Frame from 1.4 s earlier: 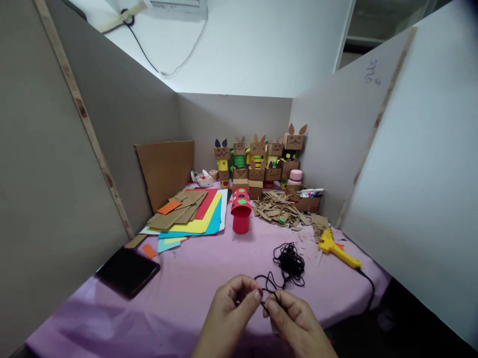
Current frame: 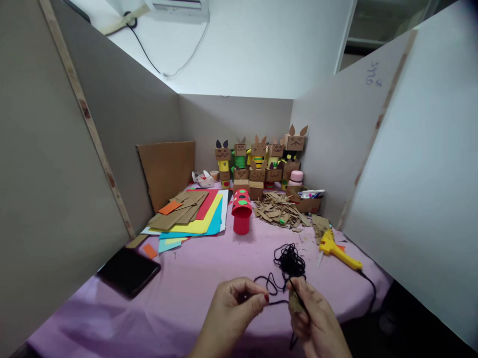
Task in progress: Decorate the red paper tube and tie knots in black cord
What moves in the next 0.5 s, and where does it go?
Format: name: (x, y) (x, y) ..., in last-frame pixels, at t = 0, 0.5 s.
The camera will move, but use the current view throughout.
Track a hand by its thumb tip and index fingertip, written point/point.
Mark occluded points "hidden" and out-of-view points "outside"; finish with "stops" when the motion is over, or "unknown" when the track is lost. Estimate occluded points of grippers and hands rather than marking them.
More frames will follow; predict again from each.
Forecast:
left hand: (272, 296)/(269, 299) (275, 307)/(262, 315)
right hand: (293, 280)/(286, 292) (273, 312)/(269, 310)

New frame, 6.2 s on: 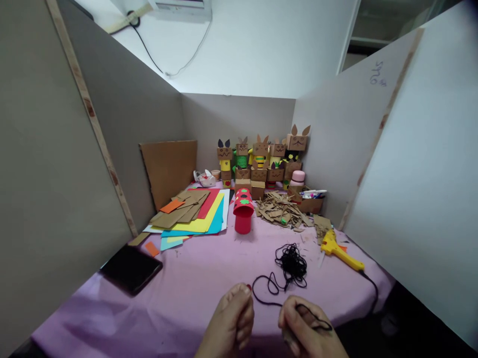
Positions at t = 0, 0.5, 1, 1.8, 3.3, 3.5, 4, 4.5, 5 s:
black cord: (273, 302) (280, 296) (277, 304) (277, 275) (272, 307) (271, 307) (293, 286) (280, 289) (270, 295)
small brown cardboard piece: hidden (282, 311) (300, 307) (328, 301) (271, 303) (285, 301) (320, 294) (298, 299) (289, 316)
left hand: (252, 285)/(244, 309) (281, 306)/(277, 314) (274, 304)/(266, 317) (235, 269)/(231, 272) (270, 310)/(267, 322) (261, 312)/(263, 323) (217, 287)/(216, 298) (259, 299)/(252, 308) (264, 295)/(266, 316)

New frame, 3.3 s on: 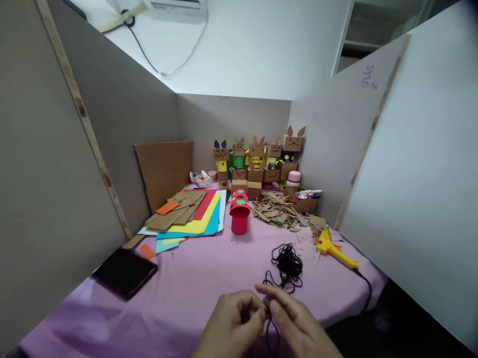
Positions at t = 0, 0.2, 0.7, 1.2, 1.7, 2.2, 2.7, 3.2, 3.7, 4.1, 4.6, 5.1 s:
black cord: (268, 308) (267, 307) (289, 287) (276, 290) (267, 296) (265, 302) (264, 296) (253, 299) (247, 312) (257, 296) (252, 303) (248, 307)
small brown cardboard piece: (267, 304) (281, 301) (315, 293) (294, 299) (285, 317) hidden hidden hidden (280, 292) (257, 325) (260, 341) (281, 301)
left hand: (266, 310)/(263, 323) (258, 314)/(260, 324) (214, 289)/(213, 300) (255, 300)/(248, 309) (260, 296)/(262, 317) (257, 308)/(252, 313) (255, 294)/(249, 309) (239, 274)/(239, 282) (241, 275)/(243, 286) (253, 281)/(250, 294) (244, 275)/(245, 289) (241, 271)/(241, 283)
right hand: (276, 297)/(267, 298) (268, 303)/(275, 323) (296, 279)/(298, 295) (278, 290)/(276, 297) (275, 298)/(267, 311) (272, 305)/(263, 314) (281, 295)/(275, 306) (264, 314)/(262, 331) (269, 313)/(261, 300) (257, 301)/(248, 317) (258, 313)/(250, 336) (270, 314)/(265, 296)

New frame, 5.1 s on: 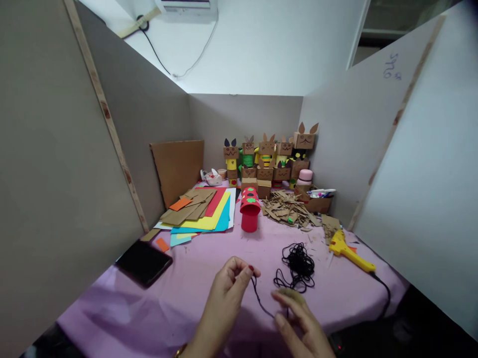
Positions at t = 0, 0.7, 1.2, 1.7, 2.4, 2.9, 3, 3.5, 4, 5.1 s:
black cord: (260, 300) (266, 299) (265, 318) (265, 310) (267, 305) (271, 303) (269, 301) (266, 301) (265, 302) (265, 287)
small brown cardboard piece: (292, 297) hidden hidden hidden (281, 296) hidden hidden hidden hidden hidden
left hand: (253, 266)/(253, 277) (265, 281)/(263, 294) (265, 300)/(256, 316) (257, 283)/(248, 299) (265, 284)/(264, 298) (274, 295)/(277, 300) (272, 290)/(276, 296) (267, 278)/(271, 282) (266, 276)/(269, 284) (250, 267)/(252, 269)
right hand: (281, 309)/(276, 292) (270, 304)/(269, 327) (271, 325)/(274, 350) (280, 333)/(277, 345) (265, 309)/(271, 327) (269, 307)/(269, 323) (269, 308)/(266, 322) (269, 310)/(272, 330) (266, 314)/(266, 330) (277, 299)/(270, 314)

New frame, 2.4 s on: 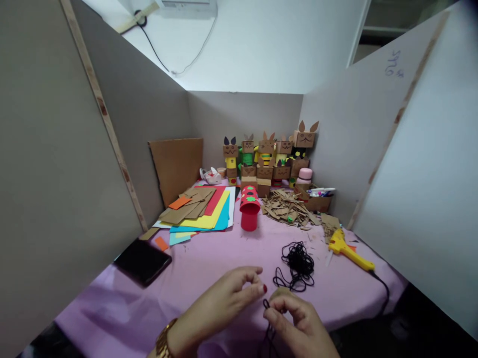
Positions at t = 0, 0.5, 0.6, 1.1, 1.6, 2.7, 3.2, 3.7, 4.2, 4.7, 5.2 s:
black cord: (267, 304) (271, 302) (269, 301) (266, 300) (265, 301) (265, 286) (268, 295) (267, 287) (273, 291) (276, 297) (276, 299)
left hand: (265, 284)/(264, 297) (274, 295)/(277, 299) (272, 290)/(276, 295) (267, 277)/(271, 282) (266, 275)/(269, 283) (250, 266)/(252, 268) (266, 277)/(266, 288) (256, 273)/(257, 274) (242, 271)/(245, 276) (269, 296)/(273, 308) (271, 302)/(274, 315)
right hand: (265, 308)/(271, 326) (269, 307)/(269, 322) (269, 307)/(266, 322) (269, 309)/(271, 329) (266, 313)/(265, 329) (277, 298)/(269, 313) (264, 302)/(259, 317) (279, 292)/(275, 301) (280, 289)/(277, 303) (273, 300)/(267, 311) (281, 293)/(281, 308)

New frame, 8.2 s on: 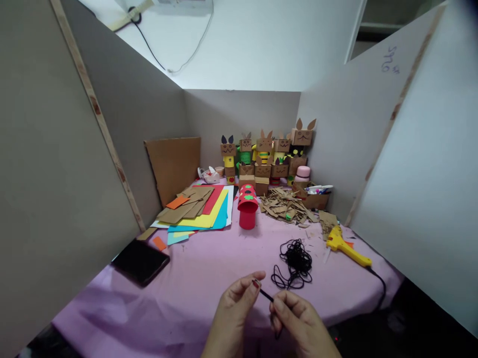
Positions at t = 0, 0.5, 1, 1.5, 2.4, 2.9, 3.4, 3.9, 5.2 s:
black cord: (267, 295) (270, 293) (269, 295) (270, 298) (270, 296) (270, 295) (269, 294) (267, 298) (281, 307)
left hand: (260, 282)/(260, 283) (247, 274)/(245, 280) (256, 290)/(254, 266) (266, 302)/(270, 314) (261, 292)/(261, 287) (263, 298)/(262, 312) (258, 287)/(255, 303) (258, 285)/(256, 292) (274, 313)/(281, 319)
right hand: (274, 298)/(271, 315) (276, 295)/(279, 317) (275, 297)/(277, 319) (280, 292)/(281, 310) (279, 292)/(281, 312) (280, 293)/(280, 312) (280, 293)/(279, 313) (274, 305)/(278, 326) (270, 304)/(274, 323)

